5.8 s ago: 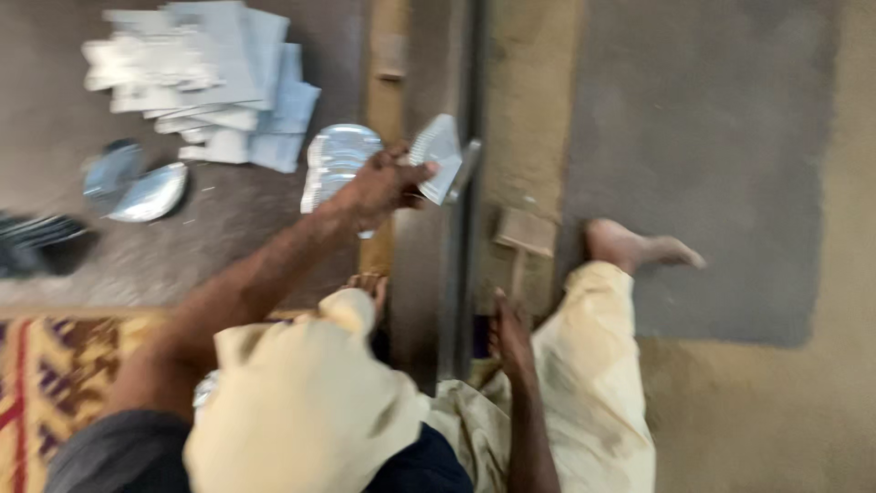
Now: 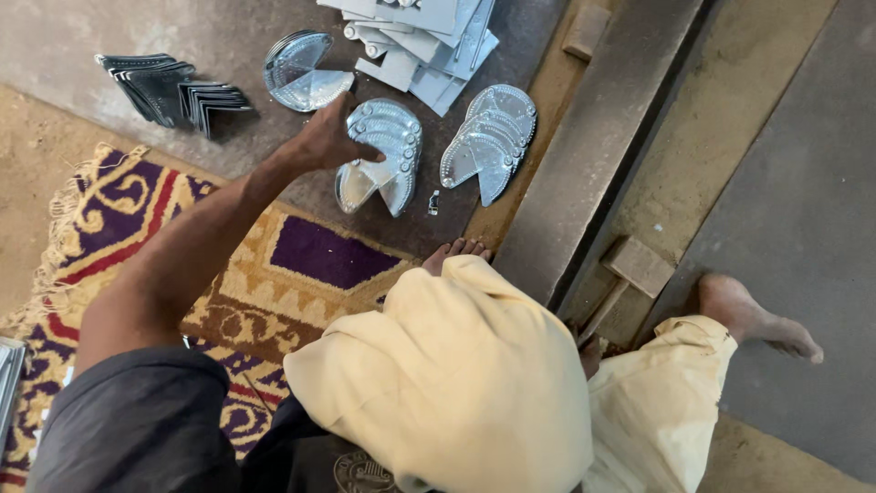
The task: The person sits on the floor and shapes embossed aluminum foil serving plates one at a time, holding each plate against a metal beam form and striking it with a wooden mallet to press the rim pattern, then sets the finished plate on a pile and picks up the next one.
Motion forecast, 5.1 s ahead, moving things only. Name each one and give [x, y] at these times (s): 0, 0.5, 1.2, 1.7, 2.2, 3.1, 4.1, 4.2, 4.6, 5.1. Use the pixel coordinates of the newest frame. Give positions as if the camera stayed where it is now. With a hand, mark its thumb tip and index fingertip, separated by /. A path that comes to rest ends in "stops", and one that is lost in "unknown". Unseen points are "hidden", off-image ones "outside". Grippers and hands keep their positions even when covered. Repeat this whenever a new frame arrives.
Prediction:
wooden mallet: hidden hidden [634, 278] [634, 278] [634, 278] [634, 278] [634, 278] [632, 280] [634, 278] [700, 260]
embossed notched foil plate: [376, 175] [377, 169] [439, 174] [523, 220] [523, 222] [566, 255] [623, 158] stops
embossed notched foil plate: hidden hidden hidden hidden hidden [470, 186] [498, 192] stops
left hand: [380, 162]/[359, 105] [372, 184]/[340, 137] [421, 184]/[412, 179] [511, 264]/[530, 199] [508, 267]/[524, 202] [453, 183]/[443, 178] [610, 157]/[600, 147] [614, 153]/[599, 147] [605, 148]/[593, 160] [603, 144]/[582, 159]

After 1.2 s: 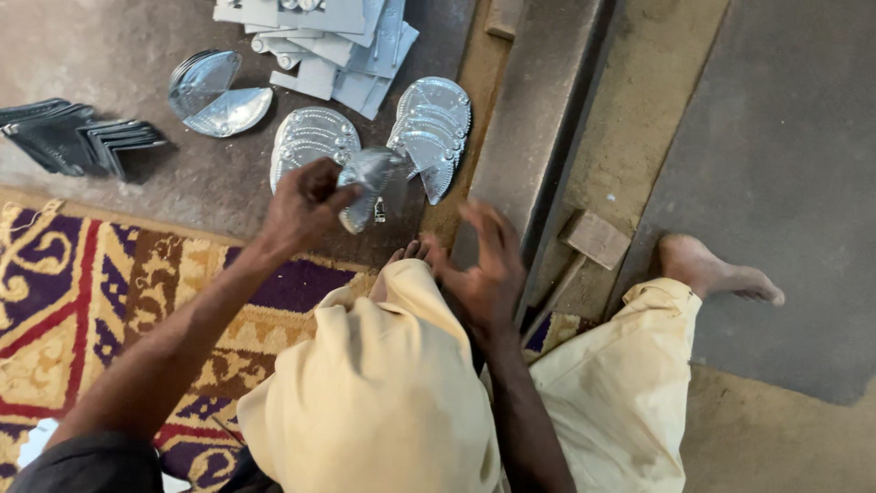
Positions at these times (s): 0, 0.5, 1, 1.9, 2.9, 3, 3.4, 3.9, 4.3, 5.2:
wooden mallet: [587, 252] [587, 252] [587, 252] [587, 252] [587, 252] [591, 254] [592, 252] [643, 228] [721, 195] outside
embossed notched foil plate: [372, 181] [458, 218] [458, 220] [507, 246] [554, 136] stops
embossed notched foil plate: hidden hidden hidden [412, 186] [433, 189] stops
left hand: [355, 195]/[347, 190] [447, 267]/[462, 194] [444, 270]/[459, 198] [393, 187]/[383, 183] [541, 138]/[531, 128] [544, 133]/[531, 129] [535, 130]/[527, 143] [533, 125]/[517, 143] [531, 126]/[521, 142] [529, 128]/[526, 140]
right hand: [434, 238]/[470, 207] [420, 279]/[481, 169] [424, 281]/[478, 173] [463, 287]/[541, 201] [561, 275]/[574, 280] [543, 298]/[561, 306] [547, 309]/[555, 314] [581, 294]/[566, 315] [610, 286]/[577, 294] [711, 312]/[662, 303]

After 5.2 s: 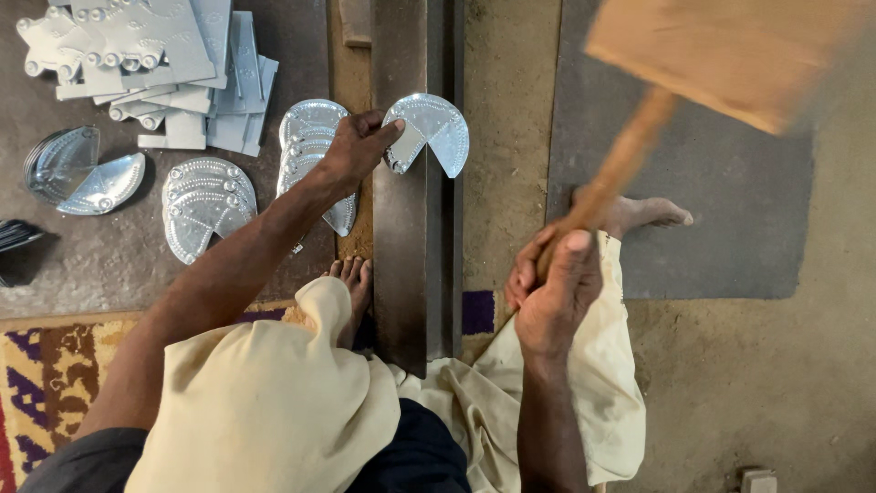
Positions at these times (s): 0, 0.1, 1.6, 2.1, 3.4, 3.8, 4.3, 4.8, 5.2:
wooden mallet: [691, 71] [660, 110] [797, 118] [567, 118] [512, 217] [530, 215] stops
embossed notched foil plate: [426, 127] [425, 127] [423, 139] [424, 140] [423, 159] [424, 174] [421, 180] [417, 175] [417, 174]
left hand: [400, 124]/[404, 136] [400, 124]/[402, 137] [402, 136]/[405, 144] [403, 138]/[405, 144] [411, 138]/[397, 142] [416, 157]/[397, 155] [419, 160]/[408, 164] [415, 159]/[404, 160] [411, 155]/[401, 160]
right hand: [573, 246]/[539, 250] [512, 217]/[499, 222] [579, 260]/[547, 251] [501, 242]/[497, 250] [504, 271]/[497, 301] [458, 158]/[462, 154] [437, 146]/[436, 161] [434, 145]/[430, 162] [479, 184]/[487, 184]

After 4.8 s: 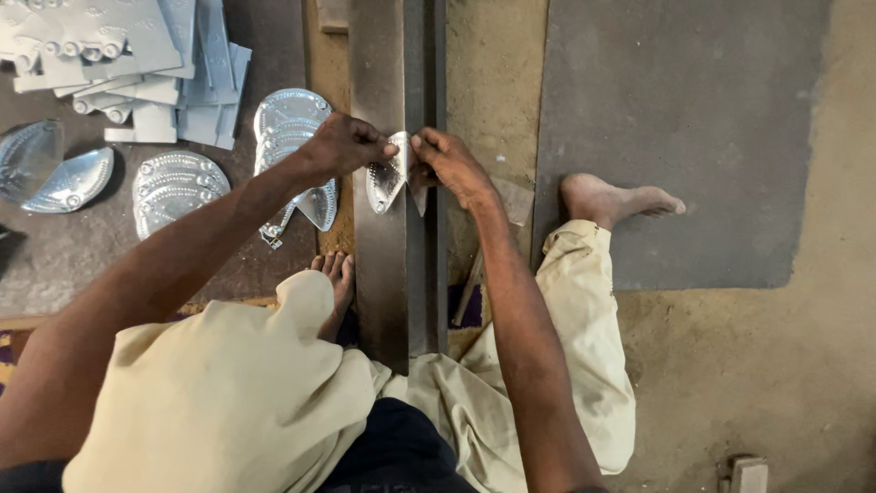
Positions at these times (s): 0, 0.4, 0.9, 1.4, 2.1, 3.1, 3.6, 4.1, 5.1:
wooden mallet: [511, 207] [511, 207] [498, 209] [609, 173] [678, 142] [495, 210] [716, 238] [439, 123] [523, 187]
embossed notched foil plate: [397, 168] [398, 168] [397, 149] [399, 149] [400, 147] [395, 101] [397, 107] [388, 94] [31, 162]
left hand: [394, 152]/[384, 153] [390, 148]/[380, 153] [390, 131]/[376, 140] [390, 134]/[378, 143] [390, 132]/[378, 141] [403, 116]/[387, 127] [394, 113]/[380, 136] [397, 113]/[387, 134] [94, 204]/[71, 164]
right hand: [413, 138]/[410, 155] [461, 177]/[470, 176] [484, 258]/[484, 263] [519, 243]/[492, 260] [541, 238]/[508, 248] [464, 276]/[459, 301] [563, 271]/[521, 263] [477, 221]/[461, 244] [466, 217]/[465, 243]

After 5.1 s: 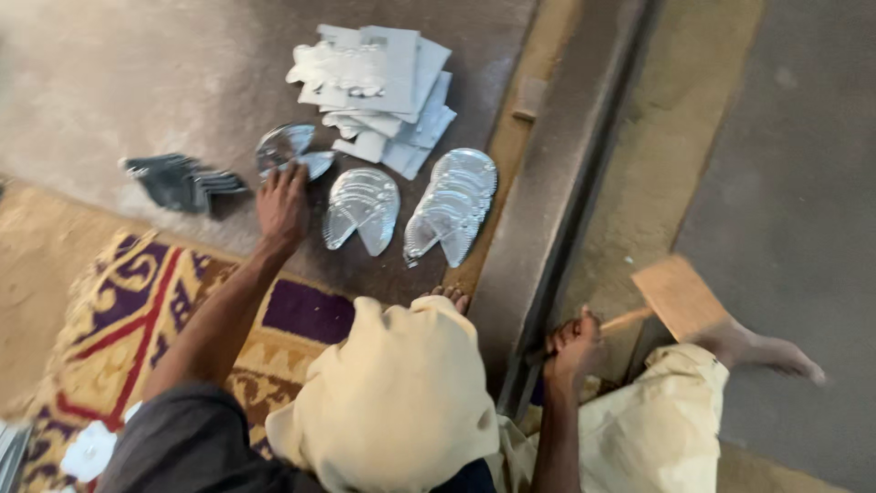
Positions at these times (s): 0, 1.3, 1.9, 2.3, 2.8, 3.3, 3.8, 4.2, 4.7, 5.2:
wooden mallet: [668, 304] [612, 334] [612, 334] [612, 334] [612, 334] [612, 334] [612, 334] [612, 334] [615, 343] [628, 338]
embossed notched foil plate: [359, 222] [379, 220] [486, 264] [481, 267] [478, 265] [482, 287] [521, 308] [560, 282] [573, 198] [574, 200]
embossed notched foil plate: hidden hidden hidden hidden hidden [449, 261] [442, 241] [449, 245] stops
left hand: [306, 193]/[308, 161] [362, 228]/[355, 205] [463, 306]/[489, 238] [463, 299]/[486, 246] [459, 295]/[479, 250] [435, 260]/[433, 248] [432, 237]/[412, 210] [530, 288]/[537, 271] [561, 192]/[551, 195] [555, 185]/[546, 202]
right hand: [591, 309]/[582, 334] [451, 293]/[477, 266] [444, 319]/[512, 224] [446, 320]/[508, 227] [448, 318]/[503, 230] [445, 322]/[514, 248] [471, 342]/[561, 274] [512, 300]/[619, 283] [563, 382]/[581, 398] [598, 387]/[575, 405]

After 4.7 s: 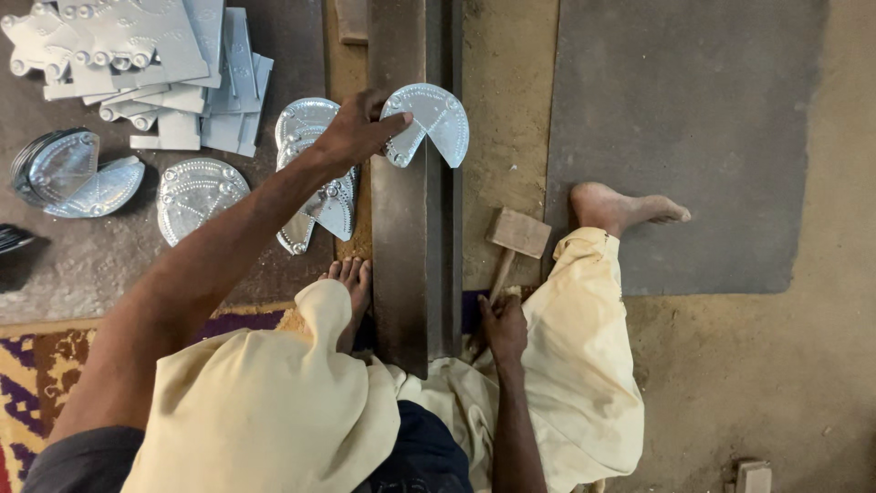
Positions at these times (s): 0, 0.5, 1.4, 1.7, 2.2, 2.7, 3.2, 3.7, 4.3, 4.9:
wooden mallet: [516, 245] [521, 240] [493, 130] [501, 129] [450, 92] [497, 93] [517, 127] [517, 222] [531, 220] [531, 220]
embossed notched foil plate: [424, 119] [426, 120] [423, 119] [424, 120] [420, 122] [423, 126] [421, 144] [424, 162] [421, 190] [419, 186]
left hand: [409, 116]/[402, 122] [401, 110]/[400, 131] [402, 115]/[402, 127] [401, 113]/[399, 131] [402, 114]/[396, 132] [397, 116]/[393, 127] [402, 136]/[401, 142] [412, 146]/[398, 150] [414, 171]/[399, 171] [413, 168]/[404, 171]
right hand: [483, 298]/[503, 306] [509, 293]/[495, 317] [482, 234]/[472, 252] [495, 229]/[478, 256] [485, 187]/[484, 204] [487, 213]/[481, 238] [497, 233]/[484, 254] [508, 268]/[516, 275] [438, 158]/[436, 174] [471, 196]/[486, 187]

